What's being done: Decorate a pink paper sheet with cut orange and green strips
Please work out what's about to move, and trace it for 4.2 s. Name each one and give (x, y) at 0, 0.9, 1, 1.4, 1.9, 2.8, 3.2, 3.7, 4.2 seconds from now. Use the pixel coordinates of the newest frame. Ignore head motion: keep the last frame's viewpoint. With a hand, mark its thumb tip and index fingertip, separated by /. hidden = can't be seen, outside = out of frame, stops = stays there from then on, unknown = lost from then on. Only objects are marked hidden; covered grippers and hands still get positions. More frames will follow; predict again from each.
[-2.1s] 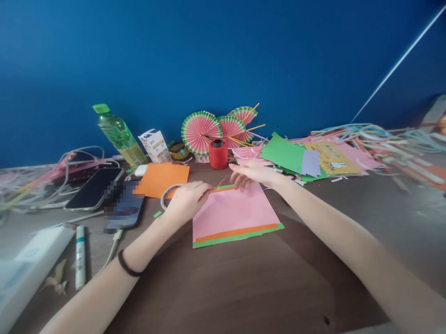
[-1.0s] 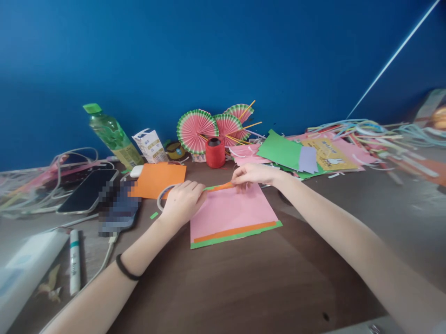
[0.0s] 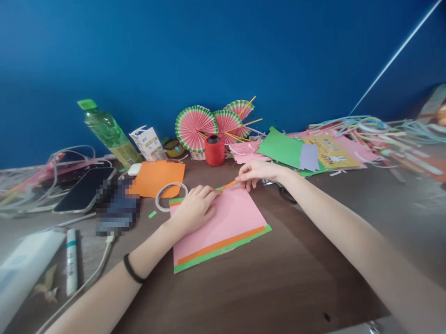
left hand: (213, 204)/(220, 196) (210, 205)/(221, 189) (210, 206)/(222, 188) (211, 204)/(222, 187) (211, 204)/(221, 186) (212, 204)/(223, 188) (217, 204)/(224, 193) stops

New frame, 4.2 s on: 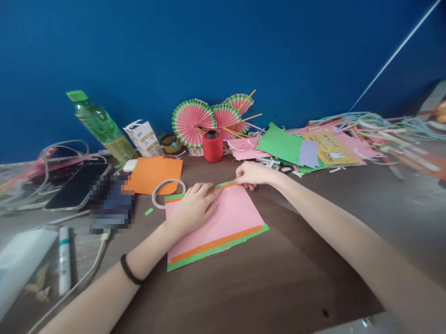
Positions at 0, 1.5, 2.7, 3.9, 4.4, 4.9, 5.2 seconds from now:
pink paper sheet with colored borders: (214, 221) (216, 220) (223, 225) (228, 221) (216, 179) (217, 183) (219, 207)
orange paper strip: (216, 188) (213, 190) (195, 221) (203, 227) (196, 188) hidden hidden
left hand: (216, 202)/(222, 191) (207, 194)/(217, 186) (206, 210)/(202, 201) (194, 185)/(194, 185) (179, 163)/(184, 162) (184, 205)/(182, 210) (192, 248)/(191, 255)
right hand: (237, 185)/(243, 186) (239, 183)/(256, 178) (252, 194)/(247, 180) (240, 177)/(237, 174) (240, 150)/(234, 151) (258, 182)/(255, 186) (255, 221)/(257, 220)

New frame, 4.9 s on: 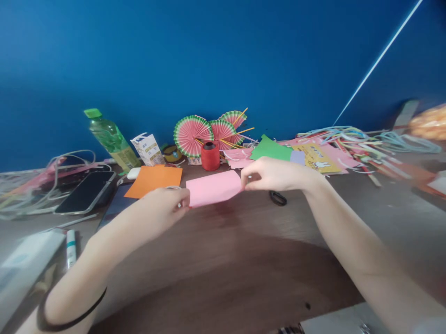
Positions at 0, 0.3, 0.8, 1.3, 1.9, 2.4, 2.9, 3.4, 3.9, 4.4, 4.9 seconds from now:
pink paper sheet with colored borders: (213, 188) (215, 211) (212, 195) stops
left hand: (184, 208)/(182, 213) (191, 246)/(189, 252) (186, 222)/(182, 225) (196, 223)/(191, 227) (198, 228)/(189, 230) (198, 229)/(189, 230) (197, 229)/(189, 230) (197, 230)/(189, 230) (196, 230)/(189, 229) (193, 228)/(209, 226) (202, 224)/(223, 222)
right hand: (247, 188)/(245, 191) (246, 222)/(248, 222) (237, 205)/(240, 207) (244, 213)/(243, 211) (243, 221)/(244, 216) (243, 219)/(245, 216) (242, 222)/(245, 217) (241, 226)/(246, 217) (240, 227)/(245, 216) (241, 225)/(243, 209) (240, 224)/(244, 209)

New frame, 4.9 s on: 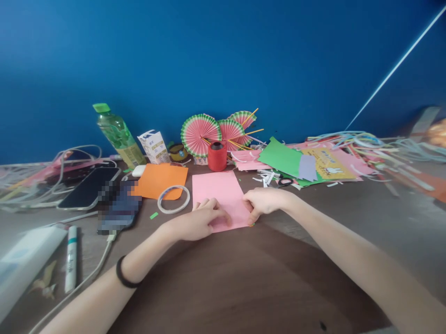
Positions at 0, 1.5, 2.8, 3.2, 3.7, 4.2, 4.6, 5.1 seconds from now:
left hand: (208, 227)/(230, 226) (217, 231)/(218, 226) (213, 232)/(216, 227) (215, 233)/(218, 229) (215, 232)/(218, 230) (216, 232)/(218, 229) (204, 231)/(204, 233) (198, 232)/(200, 233)
right hand: (248, 229)/(253, 213) (223, 237)/(232, 221) (249, 224)/(247, 218) (251, 221)/(249, 219) (252, 228)/(251, 223) (252, 227)/(253, 220) (251, 227)/(261, 217) (253, 226)/(262, 218)

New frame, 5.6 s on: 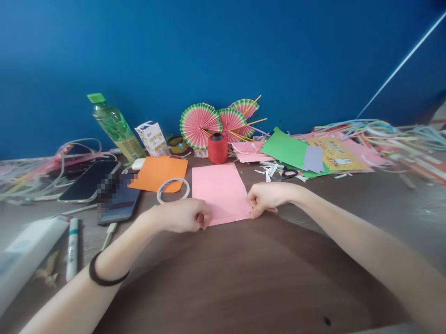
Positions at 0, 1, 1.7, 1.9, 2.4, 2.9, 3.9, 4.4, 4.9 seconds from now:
pink paper sheet with colored borders: (220, 193) (219, 184) (231, 238) (234, 243) (231, 239) (232, 239) (229, 231) stops
left hand: (193, 226)/(204, 231) (197, 183)/(199, 181) (200, 187)/(201, 188) (200, 194)/(204, 195) (197, 194)/(201, 196) (194, 195)/(200, 198) (200, 192)/(202, 195) (200, 196)/(202, 200) (200, 203)/(211, 191)
right hand: (253, 219)/(264, 211) (252, 178)/(250, 181) (243, 182)/(238, 181) (240, 187)/(238, 190) (241, 187)/(239, 191) (243, 187)/(241, 191) (247, 185)/(244, 190) (247, 191)/(245, 194) (248, 197)/(240, 192)

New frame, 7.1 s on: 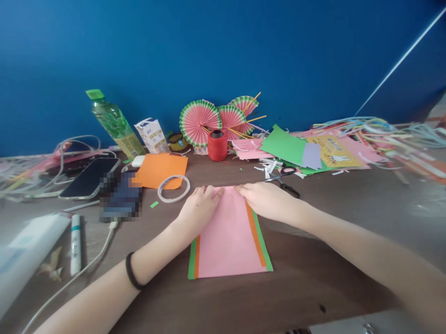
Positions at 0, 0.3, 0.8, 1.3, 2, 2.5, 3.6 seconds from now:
pink paper sheet with colored borders: (226, 230) (228, 232) (232, 237) (224, 237) (227, 198) (220, 166) (224, 189)
orange paper strip: (198, 239) (199, 235) (204, 241) (196, 241) (204, 204) hidden hidden
left hand: (207, 203)/(221, 190) (206, 189)/(209, 192) (205, 196)/(205, 194) (202, 193)/(201, 196) (196, 173)/(195, 176) (194, 176)/(191, 181) (208, 214)/(201, 215)
right hand: (251, 195)/(236, 190) (248, 183)/(241, 189) (245, 188)/(245, 189) (247, 187)/(242, 187) (246, 166)/(241, 169) (253, 170)/(247, 171) (255, 205)/(257, 206)

